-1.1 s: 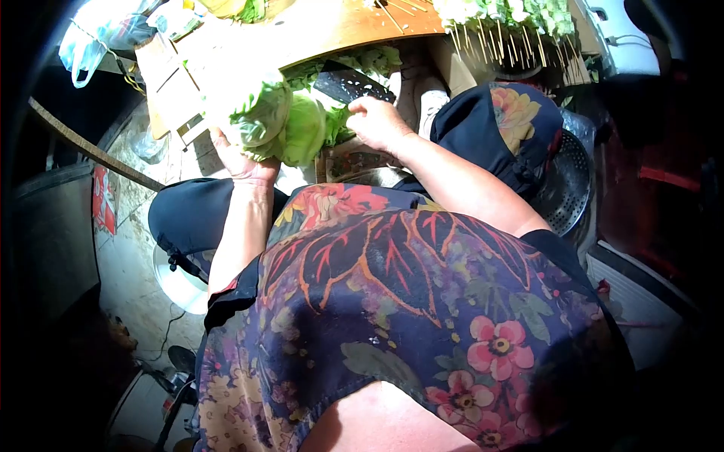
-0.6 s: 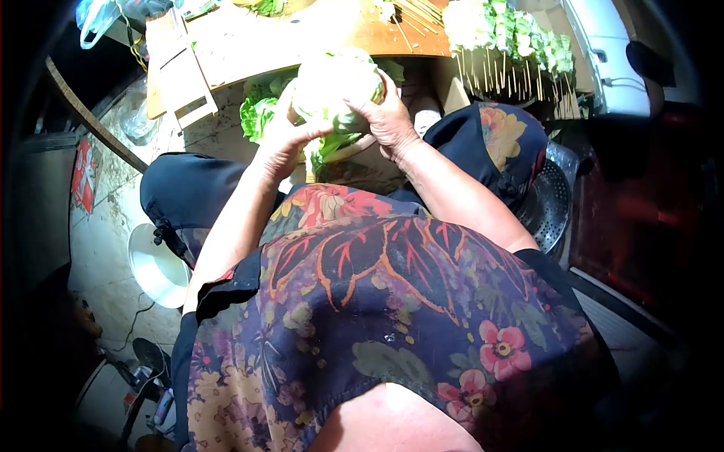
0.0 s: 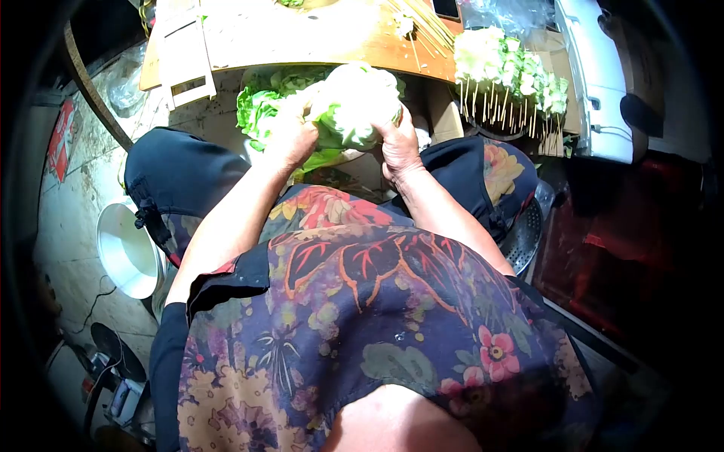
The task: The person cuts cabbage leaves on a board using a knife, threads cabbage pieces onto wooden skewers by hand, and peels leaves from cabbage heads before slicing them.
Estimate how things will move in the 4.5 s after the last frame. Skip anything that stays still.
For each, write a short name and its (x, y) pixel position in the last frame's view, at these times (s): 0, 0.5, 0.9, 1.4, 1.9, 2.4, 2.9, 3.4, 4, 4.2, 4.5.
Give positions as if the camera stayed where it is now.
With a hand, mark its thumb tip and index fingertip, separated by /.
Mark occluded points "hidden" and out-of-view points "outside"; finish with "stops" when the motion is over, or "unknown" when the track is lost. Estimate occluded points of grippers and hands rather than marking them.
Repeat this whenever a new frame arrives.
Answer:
pale green cabbage head: (356, 105) (352, 117) (362, 112) (370, 104) (367, 108) (373, 110) (352, 120) (336, 110) (327, 118) stops
large green cabbage leaf: hidden hidden hidden hidden hidden hidden hidden (342, 125) (351, 160) (350, 157) (348, 164)
left hand: (328, 110)/(325, 86) (333, 117)/(316, 101) (326, 125)/(321, 95) (306, 132)/(318, 102) (307, 124)/(314, 113) (326, 139)/(339, 113) (322, 99)/(345, 95) (324, 97)/(332, 82) (344, 125)/(296, 89) stops
right hand: (370, 115)/(384, 96) (357, 135)/(383, 96) (363, 146)/(405, 85) (375, 154)/(407, 81) (367, 155)/(412, 80) (393, 142)/(389, 94) (395, 120)/(351, 115) (353, 113)/(366, 101) (357, 144)/(365, 147) (359, 145)/(364, 148) (362, 129)/(365, 128)

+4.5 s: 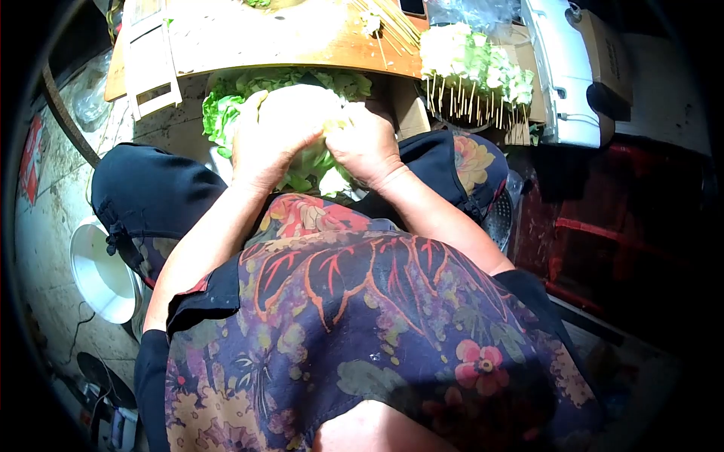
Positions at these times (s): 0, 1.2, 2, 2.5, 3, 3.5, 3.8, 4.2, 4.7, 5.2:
pale green cabbage head: (300, 121) (268, 109) (243, 44) (273, 29) (278, 26) stops
cleaver with wooden handle: (308, 87) (308, 87) (334, 109) (325, 113) (330, 107) (358, 127) (380, 126) (396, 100) (394, 86) outside
large green cabbage leaf: (319, 166) (292, 158) (298, 147) (298, 147) (293, 143) (292, 127) (297, 126) (287, 132) stops
left hand: (314, 132)/(265, 94) (235, 86)/(261, 90) (253, 23)/(241, 17) (291, 26)/outside (283, 185)/(284, 161) (271, 160)/(286, 127) (293, 163)/(291, 130) (532, 398)/(555, 377) (499, 423)/(549, 409) outside
right hand: (335, 129)/(337, 128) (307, 122)/(320, 88) (341, 153)/(349, 137) (344, 159)/(348, 144) (342, 150)/(350, 143) (370, 167)/(371, 172) (378, 180)/(379, 180) (392, 167)/(391, 160) (390, 153)/(390, 146) (398, 66)/(389, 48)

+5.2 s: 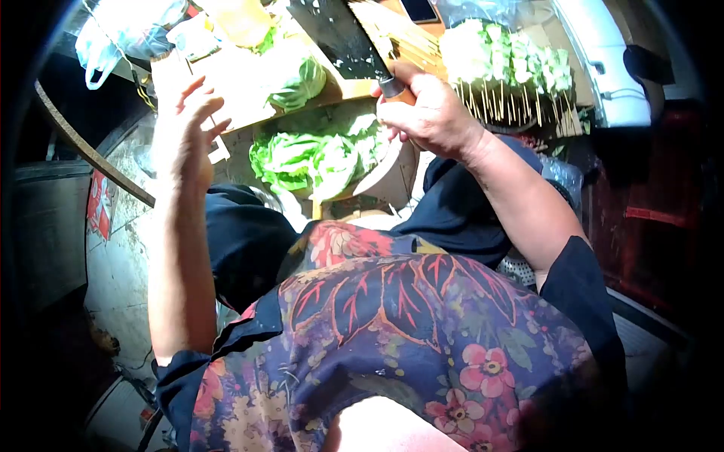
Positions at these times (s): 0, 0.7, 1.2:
cleaver with wooden handle: (345, 40) (306, 68) (297, 58)
left hand: (209, 92)/(204, 77) (292, 46)/(279, 51) (289, 60)/(272, 55)
right hand: (379, 111)/(372, 91) (343, 115)/(349, 103) (330, 93)/(342, 89)

